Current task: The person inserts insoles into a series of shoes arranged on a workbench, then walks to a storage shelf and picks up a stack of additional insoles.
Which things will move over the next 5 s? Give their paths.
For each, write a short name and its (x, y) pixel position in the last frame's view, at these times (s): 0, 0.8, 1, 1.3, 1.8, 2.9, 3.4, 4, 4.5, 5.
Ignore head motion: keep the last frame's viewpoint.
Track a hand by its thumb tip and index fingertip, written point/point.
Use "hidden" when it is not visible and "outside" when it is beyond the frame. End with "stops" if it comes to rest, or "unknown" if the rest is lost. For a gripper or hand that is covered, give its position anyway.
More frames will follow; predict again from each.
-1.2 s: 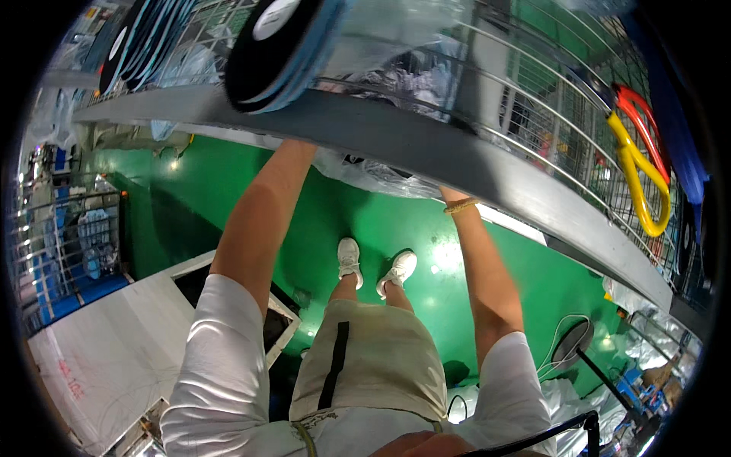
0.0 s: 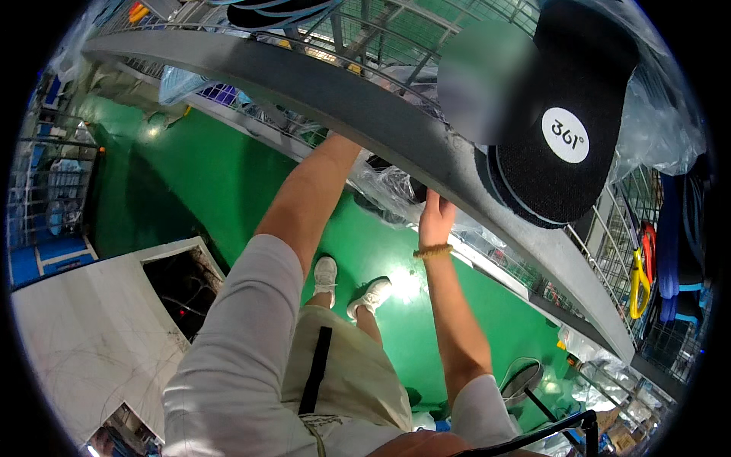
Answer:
stack of black insoles with blue edges: hidden hidden hidden (406, 203) (412, 194) (424, 215) (419, 211) (481, 298) (385, 212) (414, 345)
clear plastic bag: (388, 189) (396, 201) (403, 209) (410, 219) (382, 230) stops
left hand: (382, 126)/(385, 93) (371, 135)/(381, 97) (362, 158)/(380, 120) (366, 196)/(382, 158) (371, 185)/(372, 177) (433, 172)/(422, 148) (431, 149)/(414, 134) (481, 290)/(472, 227) (377, 177)/(381, 167) (376, 371)/(396, 318)
right hand: (430, 186)/(441, 176) (444, 207)/(451, 193) (477, 213)/(485, 201) (478, 214)/(485, 201) (466, 206)/(469, 193) (468, 214)/(471, 198) (458, 191)/(461, 180) (489, 326)/(505, 290) (402, 239)/(433, 194) (394, 418)/(448, 367)

